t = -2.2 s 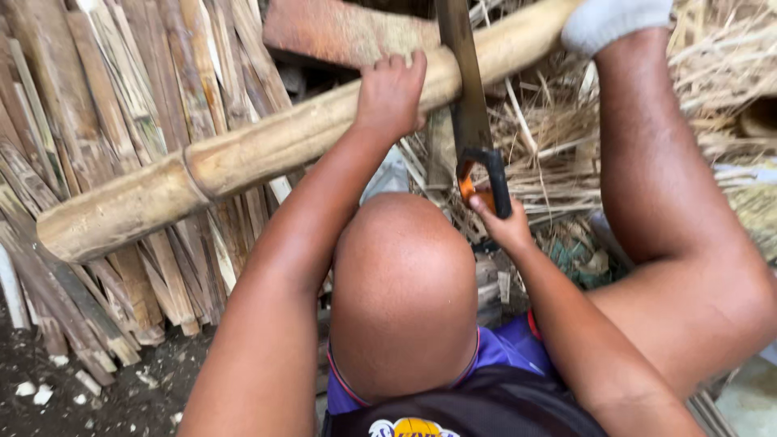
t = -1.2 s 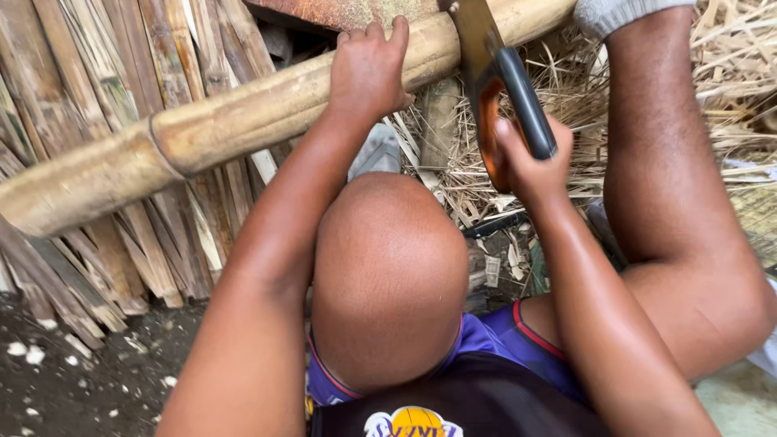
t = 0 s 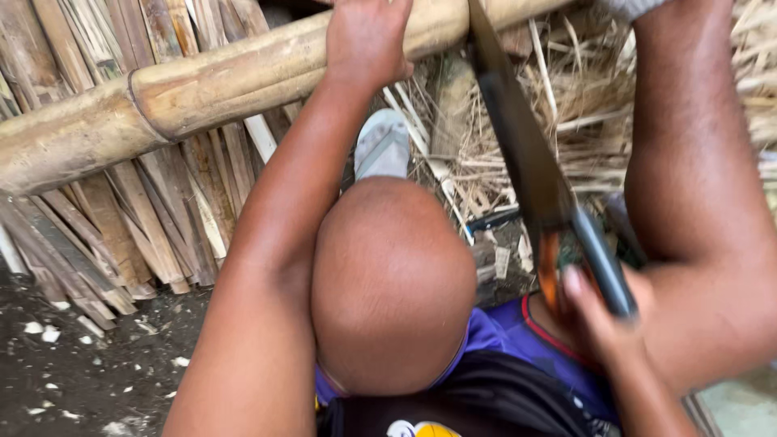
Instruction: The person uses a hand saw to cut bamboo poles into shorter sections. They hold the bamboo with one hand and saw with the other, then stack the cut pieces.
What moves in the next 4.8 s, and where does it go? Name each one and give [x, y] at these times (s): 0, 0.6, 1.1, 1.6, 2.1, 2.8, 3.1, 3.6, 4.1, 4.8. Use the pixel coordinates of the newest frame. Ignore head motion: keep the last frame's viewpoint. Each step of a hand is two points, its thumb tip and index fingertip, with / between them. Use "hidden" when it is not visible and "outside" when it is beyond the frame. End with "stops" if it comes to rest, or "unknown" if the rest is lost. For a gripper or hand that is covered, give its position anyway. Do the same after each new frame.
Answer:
hand saw with orange and black handle: [540, 182] [506, 122] [521, 131] [514, 139] [475, 127] [524, 175] [493, 153] [494, 87] [504, 125] [518, 131]
long tan bamboo pole: [267, 73] [274, 93] [256, 60] [266, 84] [294, 67] [291, 82] [258, 63] [264, 72] [265, 73] [268, 45]
left hand: [404, 70]/outside [401, 71]/[401, 6] [405, 54]/[387, 15] [404, 81]/outside [379, 83]/outside [380, 93]/[357, 22] [378, 76]/[360, 2] [374, 91]/outside [378, 79]/outside [379, 63]/outside
right hand: [556, 250]/[564, 253] [526, 205]/[538, 215] [531, 207]/[535, 212] [553, 221]/[533, 218] [511, 218]/[495, 224] [583, 275]/[567, 274] [540, 233]/[527, 233] [530, 165]/[521, 186] [547, 219]/[536, 231] [554, 224]/[539, 230]

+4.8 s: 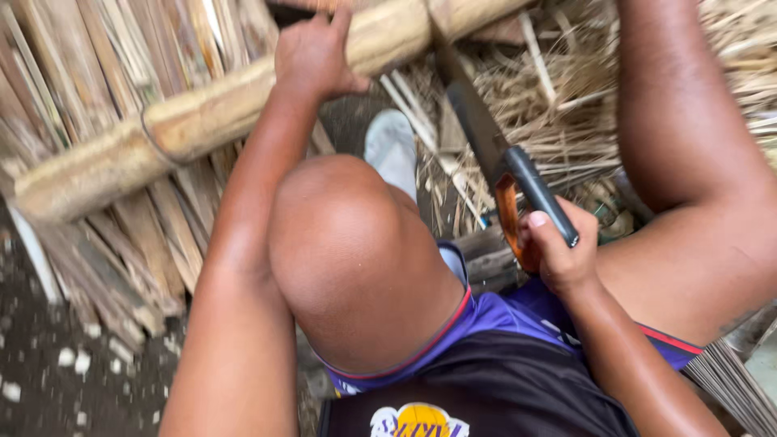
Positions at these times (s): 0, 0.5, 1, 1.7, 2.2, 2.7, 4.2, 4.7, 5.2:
hand saw with orange and black handle: [492, 140] [547, 121] outside outside outside outside outside outside outside
long tan bamboo pole: [267, 95] [266, 45] outside outside outside outside outside outside outside
left hand: [365, 96]/[344, 26] [384, 35]/outside outside outside outside outside outside outside outside
right hand: [536, 221]/[526, 228] [576, 199]/[566, 212] unknown

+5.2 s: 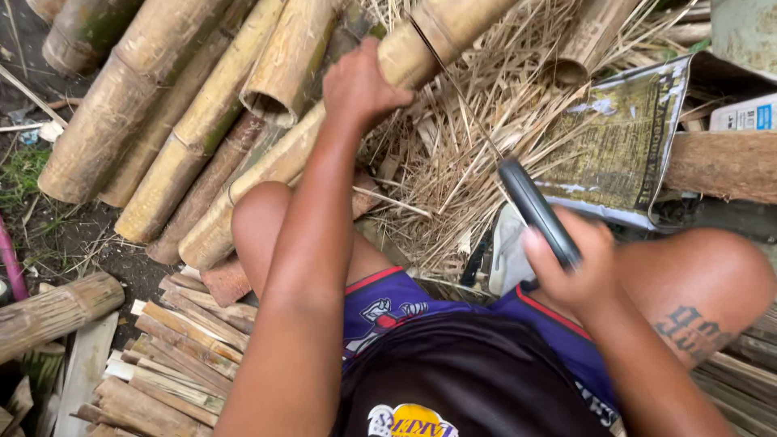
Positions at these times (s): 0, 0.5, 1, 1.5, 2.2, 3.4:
hand saw with orange and black handle: [504, 168] [467, 93] [455, 100] [492, 142] [519, 178] [453, 49]
long tan bamboo pole: [346, 103] [335, 106] [365, 94] [369, 87] [342, 67] [293, 130]
left hand: [406, 97]/[373, 53] [399, 91]/[366, 34] [416, 107]/[381, 52] [415, 80]/[386, 35] [391, 60]/[356, 11] [409, 55]/outside
right hand: [531, 239]/[536, 242] [483, 155]/[491, 149] [491, 159]/[491, 166] [523, 218]/[529, 213] [525, 203]/[528, 189] [480, 104]/[483, 107]

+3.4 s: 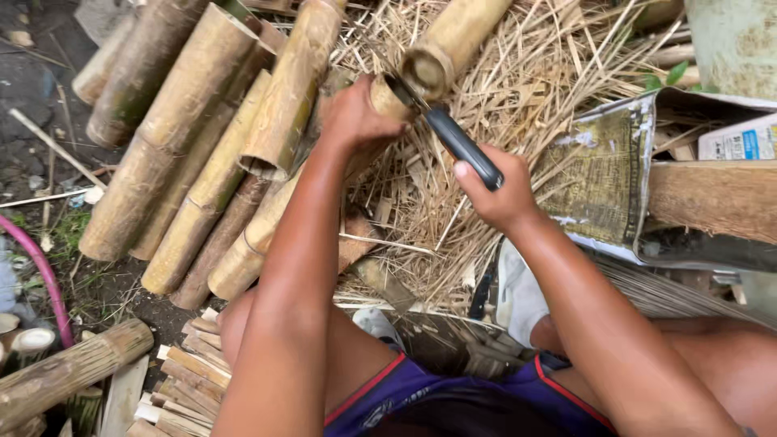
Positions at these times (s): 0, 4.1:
hand saw with orange and black handle: [439, 124] [694, 200]
long tan bamboo pole: [303, 188] [415, 130]
right hand: [464, 169]/[469, 170] [386, 189]/[424, 137]

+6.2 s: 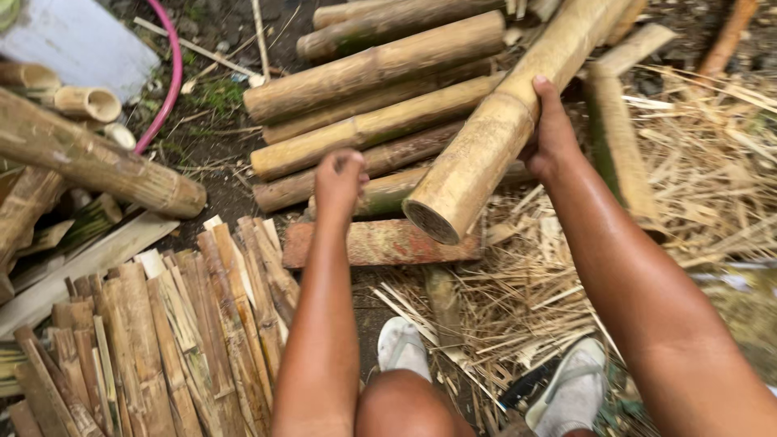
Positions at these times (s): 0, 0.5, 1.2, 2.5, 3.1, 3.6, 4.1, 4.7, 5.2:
long tan bamboo pole: [516, 109] [330, 37] hidden hidden hidden hidden hidden hidden hidden
green and tan bamboo section: [619, 152] [619, 152] [619, 152] [620, 106] outside outside outside outside outside
short yellowish bamboo tube: [518, 78] [518, 78] [524, 115] hidden hidden hidden hidden hidden hidden
left hand: [362, 156]/[362, 159] [380, 201]/[374, 199] [382, 202]/[376, 199] [366, 209]/[363, 206] [384, 196]/[380, 190] [613, 272]/[608, 248] [731, 343]/[694, 315] [728, 299]/[720, 298] outside
right hand: [541, 77]/[516, 88] [388, 4]/[376, 19] [527, 100]/[526, 113] [587, 141]/[630, 120] [776, 177]/outside outside outside outside unknown

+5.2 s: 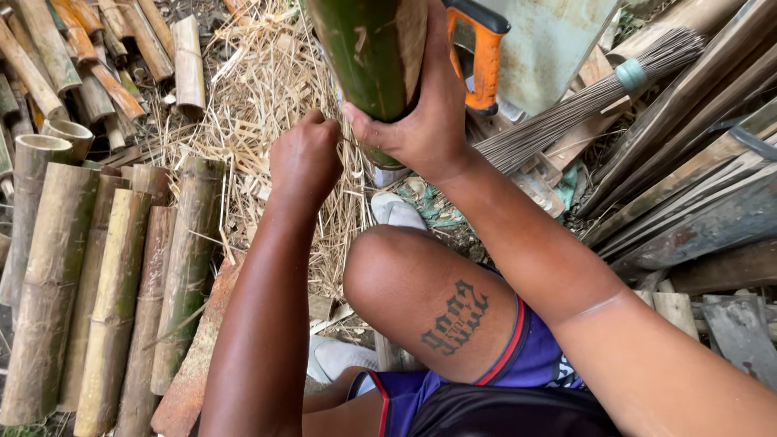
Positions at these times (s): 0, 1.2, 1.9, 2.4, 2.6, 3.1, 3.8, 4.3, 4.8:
green and tan bamboo section: [370, 61] hidden [671, 64] [632, 95] [641, 100] [641, 59] [614, 84] hidden hidden
left hand: [322, 141]/[331, 141] [238, 193]/[237, 182] [252, 219]/[230, 200] [482, 194]/[469, 141] [582, 258]/[531, 156] [662, 130]/[602, 94] [603, 138]/[583, 125] [323, 163]/[321, 162] [249, 220]/[239, 218]

